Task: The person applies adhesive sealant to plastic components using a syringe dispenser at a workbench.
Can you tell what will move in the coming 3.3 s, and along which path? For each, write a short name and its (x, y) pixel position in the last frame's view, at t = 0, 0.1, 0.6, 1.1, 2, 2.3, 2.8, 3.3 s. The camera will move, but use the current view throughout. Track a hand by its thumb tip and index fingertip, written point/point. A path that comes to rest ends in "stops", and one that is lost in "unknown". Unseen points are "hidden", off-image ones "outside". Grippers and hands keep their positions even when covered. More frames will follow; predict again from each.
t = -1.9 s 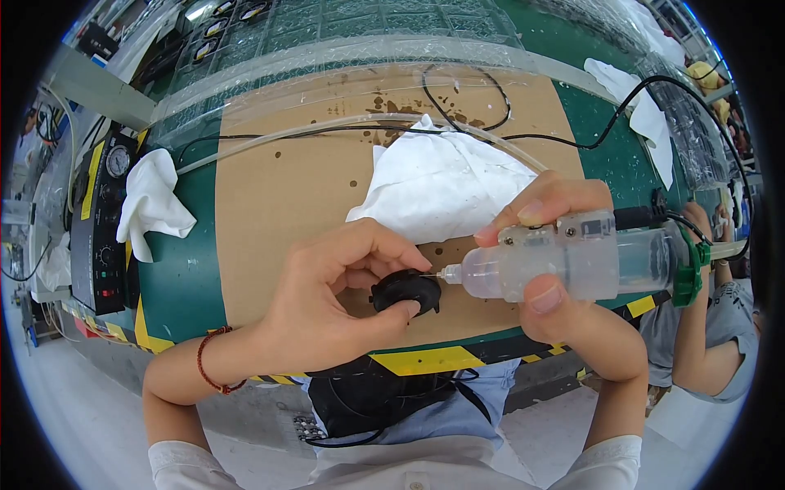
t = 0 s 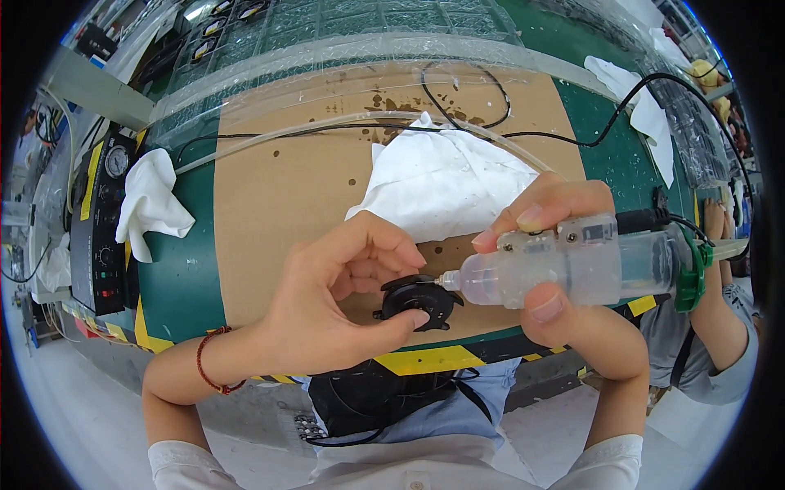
clear syringe dispenser with green cap: (577, 268) (576, 268) (576, 267) (578, 270) (577, 268) (582, 200) (496, 161) (504, 159)
black plastic watch case: (418, 303) (417, 302) (414, 301) (412, 301) (406, 296) (414, 293) (669, 390) (688, 220)
left hand: (419, 322)/(413, 260) (417, 322)/(412, 262) (415, 321)/(409, 263) (412, 319)/(409, 265) (409, 314)/(407, 261) (403, 319)/(401, 258) (578, 374)/(651, 253) (653, 190)/(637, 166)
right hand: (519, 314)/(528, 207) (521, 308)/(533, 200) (533, 324)/(537, 212) (542, 333)/(542, 215) (542, 331)/(542, 212) (543, 200)/(528, 160) (498, 146)/(458, 176) (485, 135)/(486, 174)

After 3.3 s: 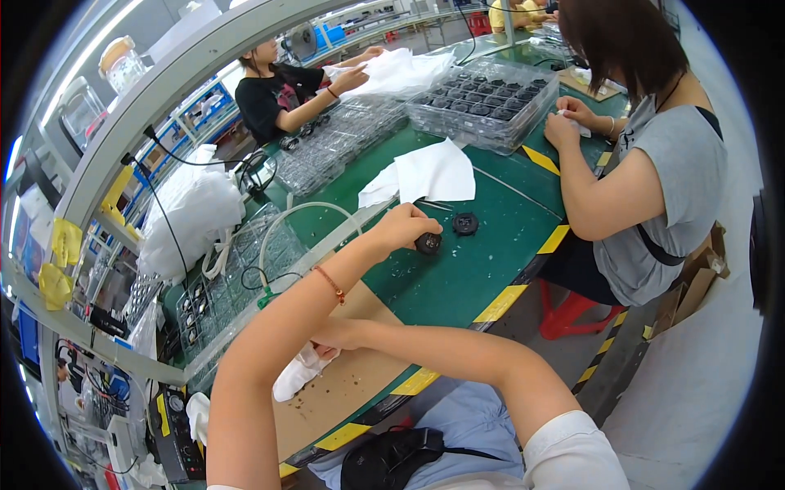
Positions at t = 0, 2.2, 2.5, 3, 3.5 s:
clear syringe dispenser with green cap: (307, 333) (311, 296) stops
black plastic watch case: (428, 241) (446, 241) stops
black plastic watch case: hidden (170, 314) (281, 460) hidden hidden
left hand: (439, 231)/(427, 226) (163, 319)/(168, 313) (288, 482)/(297, 476) outside outside
right hand: (288, 333)/(305, 344) (302, 302)/(300, 308) stops

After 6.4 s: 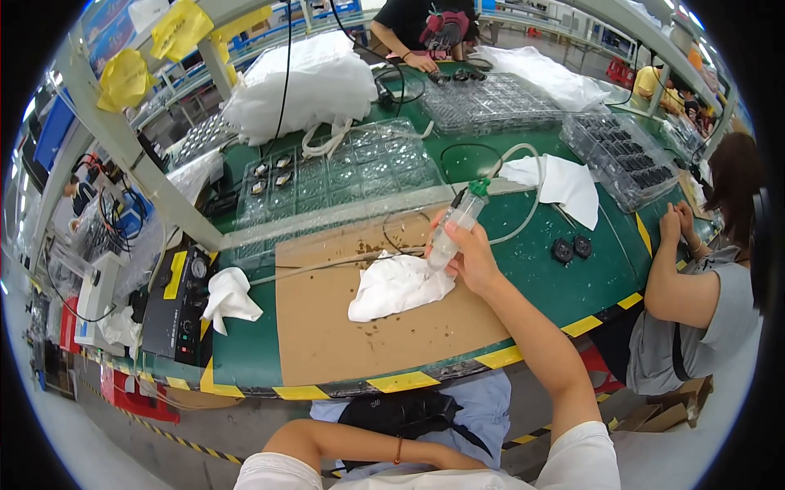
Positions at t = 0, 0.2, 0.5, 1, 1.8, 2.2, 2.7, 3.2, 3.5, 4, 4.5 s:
clear syringe dispenser with green cap: (456, 228) (454, 231) (448, 253) (446, 265) (454, 263) (452, 251) (446, 249) (451, 243) stops
black plastic watch case: hidden hidden (405, 395) (385, 364) (390, 344) (379, 347) (367, 352) (356, 348) (350, 350) (346, 350) (336, 355)
right hand: (450, 224)/(438, 227) (434, 241)/(433, 227) (416, 267)/(420, 242) (415, 276)/(426, 249) (435, 260)/(442, 240) (419, 258)/(427, 243) (418, 256)/(425, 245) (421, 250)/(427, 243) stops

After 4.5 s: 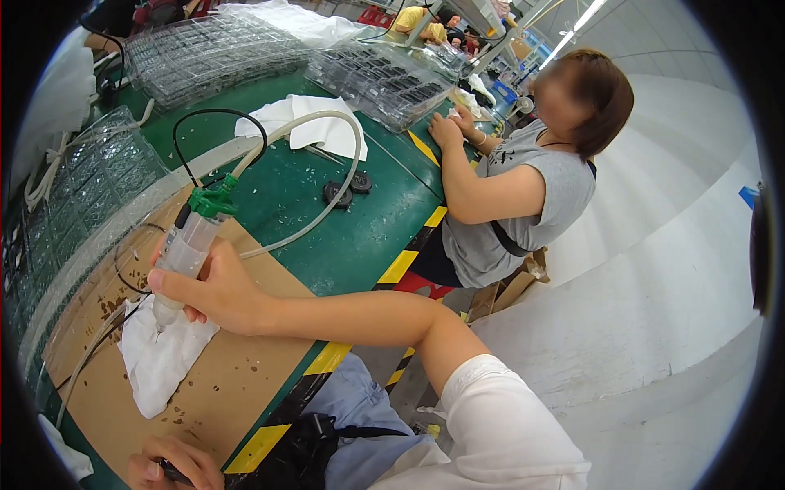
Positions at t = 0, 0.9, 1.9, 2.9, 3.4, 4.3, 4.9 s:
left hand: (147, 458)/(197, 488) (142, 449)/(181, 485) (146, 452)/(186, 486) (152, 461)/(191, 487) (143, 458)/(191, 487) (147, 461)/outside (154, 471)/outside

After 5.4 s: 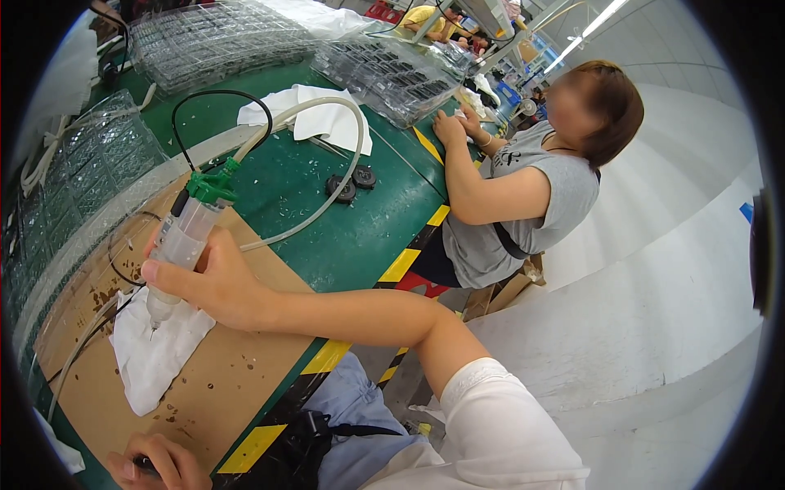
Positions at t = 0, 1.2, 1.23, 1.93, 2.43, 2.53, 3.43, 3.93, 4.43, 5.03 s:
clear syringe dispenser with green cap: (184, 241) (184, 242) (184, 242) (184, 241) (183, 245) (183, 241) (184, 240) (203, 241) (191, 261) (189, 349)
black plastic watch case: (146, 464) (156, 468) (156, 468) (155, 469) (156, 474) (154, 470) (156, 467) (178, 439) (201, 423) (202, 419)
left hand: (126, 458)/outside (136, 456)/outside (136, 455)/outside (131, 446)/(175, 489) (125, 443)/(170, 488) (121, 440)/(168, 486) (134, 446)/(175, 486) (189, 448)/(197, 410) (215, 433)/(206, 418) (213, 426)/(197, 410)
right hand: (148, 269)/(153, 257) (150, 269)/(154, 257) (150, 269)/(154, 258) (148, 271)/(154, 256) (147, 272)/(153, 258) (147, 270)/(154, 256) (150, 274)/(154, 257) (169, 267)/(172, 253) (164, 265)/(165, 248) (204, 375)/(172, 311)

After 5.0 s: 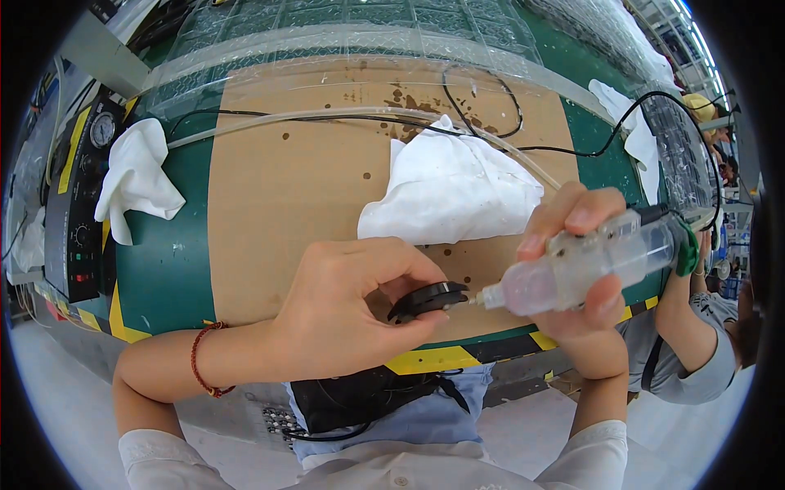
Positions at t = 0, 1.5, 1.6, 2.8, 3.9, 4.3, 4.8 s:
clear syringe dispenser with green cap: (589, 262) (566, 279) (565, 280) (565, 279) (566, 278) (568, 282) (575, 285)
right hand: (613, 305)/(573, 208) (558, 330)/(542, 229) (549, 326)/(545, 226) (563, 341)/(542, 235) (562, 341)/(542, 232) (562, 358)/(545, 236) (566, 355)/(552, 241)

